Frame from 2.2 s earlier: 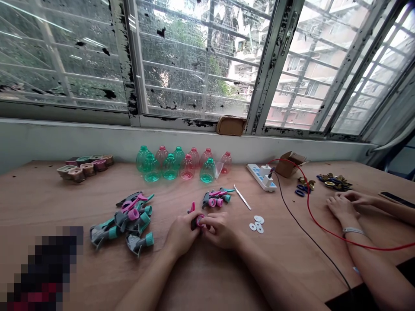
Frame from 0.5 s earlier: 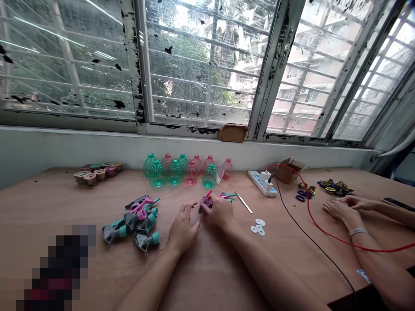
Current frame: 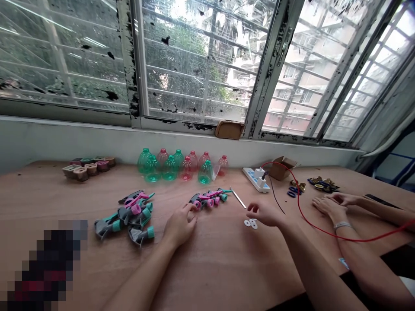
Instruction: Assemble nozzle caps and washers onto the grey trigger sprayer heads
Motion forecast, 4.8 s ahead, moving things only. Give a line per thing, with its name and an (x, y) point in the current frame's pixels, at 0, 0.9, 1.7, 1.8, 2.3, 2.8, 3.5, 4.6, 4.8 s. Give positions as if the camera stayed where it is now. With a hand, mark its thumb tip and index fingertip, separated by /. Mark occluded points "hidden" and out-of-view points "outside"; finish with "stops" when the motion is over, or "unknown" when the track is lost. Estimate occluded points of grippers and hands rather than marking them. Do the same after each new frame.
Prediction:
grey sprayer head with pink cap: (132, 208) (132, 208) (137, 201) (136, 200) (140, 197) (148, 190) (204, 226) (201, 226) (201, 225)
white round washer: (247, 223) (246, 224) (243, 223) hidden hidden hidden hidden (205, 227) (204, 227)
left hand: (195, 217)/(198, 211) (196, 218)/(199, 213) (152, 198)/(145, 195) (152, 196)/(145, 195) (149, 195)/(144, 201) (154, 184)/(158, 188) (199, 228)/(211, 214) (209, 233)/(209, 233) (208, 233)/(209, 232)
right hand: (247, 214)/(248, 214) (251, 228)/(248, 225) (245, 228)/(243, 222) (235, 223)/(234, 217) (211, 211)/(213, 210) (208, 215)/(210, 215) (206, 224)/(207, 220) (204, 228)/(205, 224) (204, 227)/(204, 226)

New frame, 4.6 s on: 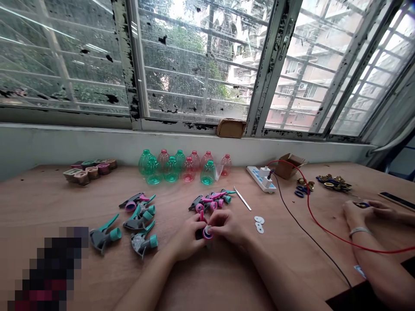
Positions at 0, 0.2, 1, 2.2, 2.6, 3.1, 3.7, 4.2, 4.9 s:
grey sprayer head with pink cap: (204, 230) (203, 229) (203, 230) (204, 231) (204, 230) (205, 230) (203, 226) (208, 219) (215, 219)
left hand: (212, 237)/(212, 236) (211, 237)/(212, 236) (212, 239)/(215, 234) (212, 238)/(213, 237) (212, 237)/(212, 237) (211, 238)/(215, 232) (205, 231)/(212, 221) (209, 231)/(210, 218) (209, 236)/(213, 235)
right hand: (207, 232)/(208, 227) (207, 230)/(207, 229) (206, 234)/(207, 232) (208, 233)/(209, 234) (208, 233)/(208, 234) (210, 239)/(203, 227) (209, 232)/(206, 218) (212, 220)/(209, 212) (252, 209)/(252, 210)

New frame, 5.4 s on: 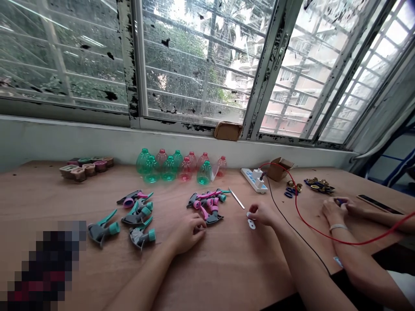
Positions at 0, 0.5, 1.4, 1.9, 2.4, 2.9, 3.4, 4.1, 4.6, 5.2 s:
grey sprayer head with pink cap: (211, 216) (211, 216) (210, 217) (209, 215) (210, 207) (213, 207) (212, 206) (209, 199) stops
grey sprayer head with teal cap: (141, 238) (140, 238) (187, 223) (194, 228) (195, 225) (193, 221) (193, 220) (193, 216) (200, 218) (199, 218)
white round washer: (250, 214) hidden hidden hidden hidden hidden hidden hidden (208, 212) (205, 217)
left hand: (204, 231)/(207, 232) (186, 217)/(181, 216) (191, 211)/(193, 213) (197, 236)/(200, 229) (201, 232)/(200, 227) (200, 226)/(199, 223) (201, 224)/(199, 223) (202, 221)/(201, 214) (203, 226)/(206, 216) (203, 226)/(207, 216)
right hand: (249, 216)/(250, 217) (218, 199)/(217, 202) (210, 207)/(207, 206) (209, 211)/(205, 212) (209, 202)/(206, 203) (220, 197)/(218, 198) (216, 201)/(213, 202) (208, 209)/(207, 209) (204, 217)/(205, 214) (203, 219)/(200, 218)

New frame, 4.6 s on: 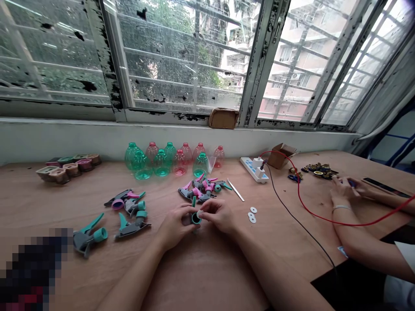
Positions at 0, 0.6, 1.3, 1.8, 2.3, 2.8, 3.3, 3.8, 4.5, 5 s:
left hand: (198, 225)/(202, 213) (198, 225)/(202, 214) (197, 226)/(203, 215) (197, 227)/(203, 217) (195, 226)/(204, 216) (198, 227)/(205, 217) (197, 225)/(203, 215) (195, 226)/(202, 215) (193, 225)/(199, 207) (184, 217)/(189, 215)
right hand: (199, 216)/(200, 211) (197, 218)/(195, 217) (199, 220)/(197, 220) (197, 221)/(196, 221) (198, 221)/(196, 221) (199, 221)/(197, 221) (201, 221)/(199, 223) (201, 226)/(199, 224) (199, 226)/(196, 213) (197, 230)/(192, 212)

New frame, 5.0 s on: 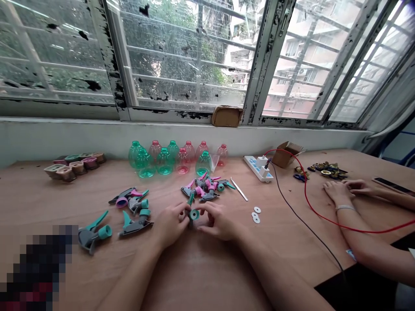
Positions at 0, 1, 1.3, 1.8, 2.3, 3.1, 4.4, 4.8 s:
grey sprayer head with teal cap: (193, 214) (210, 219) (224, 210) (227, 203) stops
grey sprayer head with teal cap: (136, 226) (169, 222) (179, 221) (181, 222) (189, 219) stops
white round washer: (255, 215) (255, 215) (255, 215) (255, 215) (253, 213) hidden (195, 219) (194, 218)
left hand: (186, 215)/(191, 213) (195, 220)/(196, 221) (192, 215)/(191, 212) (193, 227)/(187, 216) (193, 225)/(196, 216) (194, 229)/(199, 219) (195, 227)/(202, 215) (195, 226)/(202, 215)
right hand: (199, 229)/(195, 211) (219, 225)/(213, 219) (230, 215)/(228, 212) (247, 210)/(248, 209) (256, 218)/(253, 211) (229, 220)/(231, 213) (197, 217)/(199, 215) (195, 216)/(196, 215)

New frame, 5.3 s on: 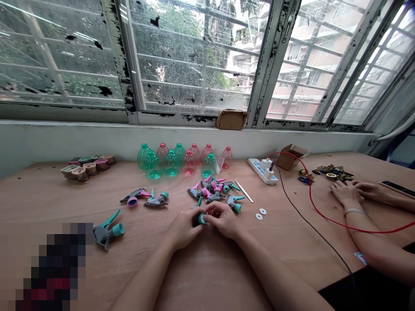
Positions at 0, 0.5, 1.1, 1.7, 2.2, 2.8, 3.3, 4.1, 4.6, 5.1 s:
grey sprayer head with teal cap: (200, 219) (199, 218) (199, 218) (199, 217) (198, 216) (198, 215) (202, 213) (270, 208) (270, 210) (231, 193)
left hand: (204, 226)/(211, 213) (203, 226)/(211, 217) (202, 226)/(212, 216) (202, 224)/(212, 214) (202, 223)/(209, 214) (203, 224)/(209, 215) (201, 225)/(207, 205) (177, 206)/(179, 200) (178, 208)/(182, 204) (174, 208)/(181, 202)
right hand: (203, 218)/(204, 214) (204, 220)/(202, 218) (205, 218)/(202, 219) (205, 216)/(203, 218) (210, 217)/(202, 217) (209, 223)/(200, 221) (206, 219)/(203, 210) (275, 211)/(277, 210) (272, 215)/(273, 211) (230, 195)/(231, 187)

